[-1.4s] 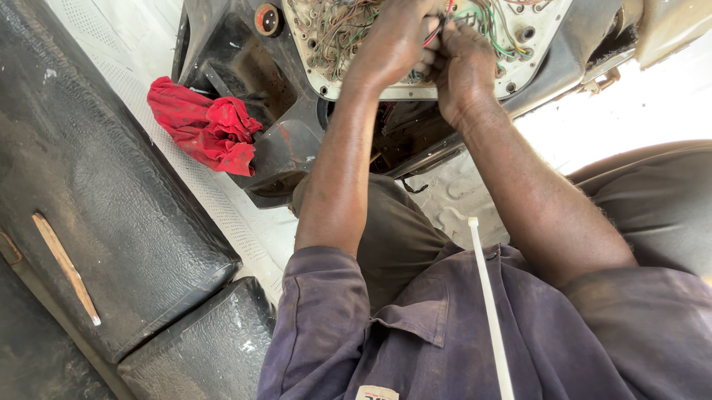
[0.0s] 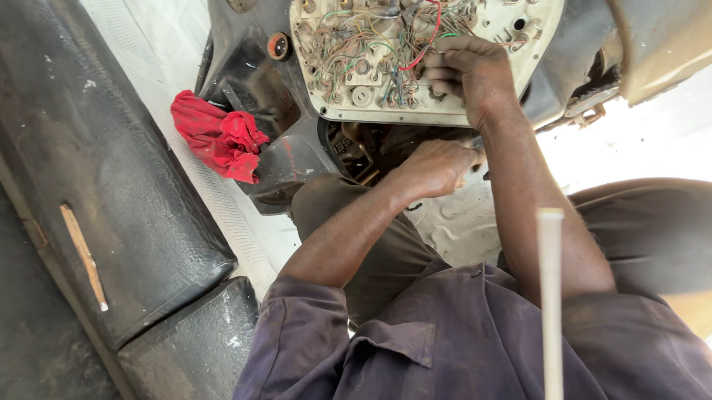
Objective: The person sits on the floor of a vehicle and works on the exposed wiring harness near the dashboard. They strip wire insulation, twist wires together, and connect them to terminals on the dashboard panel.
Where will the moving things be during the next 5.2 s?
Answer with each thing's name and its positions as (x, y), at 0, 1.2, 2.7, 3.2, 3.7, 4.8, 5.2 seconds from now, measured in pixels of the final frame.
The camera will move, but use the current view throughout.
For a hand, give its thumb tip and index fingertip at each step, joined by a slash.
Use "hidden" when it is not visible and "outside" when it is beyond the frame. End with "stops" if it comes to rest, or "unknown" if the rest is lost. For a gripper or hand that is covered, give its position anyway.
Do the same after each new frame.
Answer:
red wire with spliced end: (418, 60) (423, 35) (408, 53) (408, 47) (375, 65) (420, 47) (401, 32)
left hand: (454, 180)/(471, 169) (426, 18)/(419, 6) unknown
right hand: (452, 52)/(439, 46) (446, 37)/(436, 28) (437, 32)/(429, 29) (443, 27)/(435, 18) (440, 50)/outside (447, 44)/(428, 6) (439, 33)/(435, 24)

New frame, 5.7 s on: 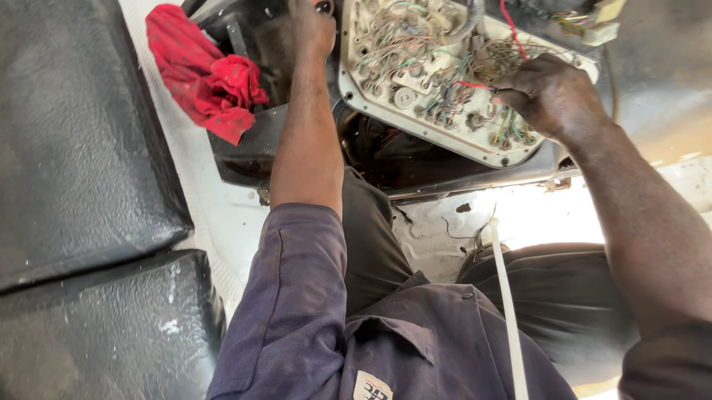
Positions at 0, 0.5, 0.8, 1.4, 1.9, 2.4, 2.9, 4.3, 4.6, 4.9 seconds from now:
black tape roll with orange core: hidden (467, 67) (479, 112) (464, 99) (462, 100) (460, 105) (465, 101) (464, 113) stops
red wire with spliced end: (475, 86) (475, 92) (467, 96) (439, 88) (439, 86) (441, 90) (447, 89) (454, 91) stops
right hand: (495, 95)/(499, 85) (496, 107)/(490, 91) (501, 87)/(491, 80) (459, 89)/(458, 89) (463, 91)/(460, 87) (468, 90)/(468, 90) (476, 84)/(472, 83) (479, 117)/(472, 106) stops

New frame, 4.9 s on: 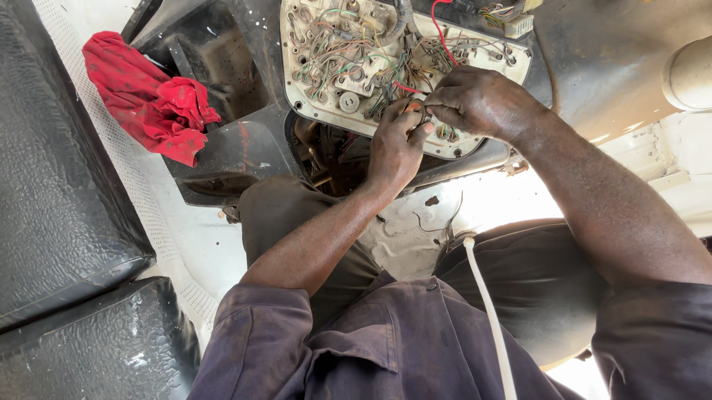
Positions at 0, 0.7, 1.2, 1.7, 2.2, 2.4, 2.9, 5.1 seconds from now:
black tape roll with orange core: (417, 111) (418, 112) (419, 106) (415, 106) (416, 97) (415, 96) (416, 95) hidden
left hand: (431, 127)/(421, 115) (434, 129)/(423, 123) (429, 129)/(419, 127) (423, 123)/(420, 125) (435, 123)/(423, 117) (433, 121)/(420, 115) (437, 114)/(418, 98) unknown
right hand: (432, 115)/(430, 102) (436, 114)/(434, 104) (435, 109)/(440, 103) (445, 110)/(433, 97) (439, 114)/(438, 91) (439, 111)/(440, 90) (439, 103)/(443, 92) (503, 385)/(518, 372)

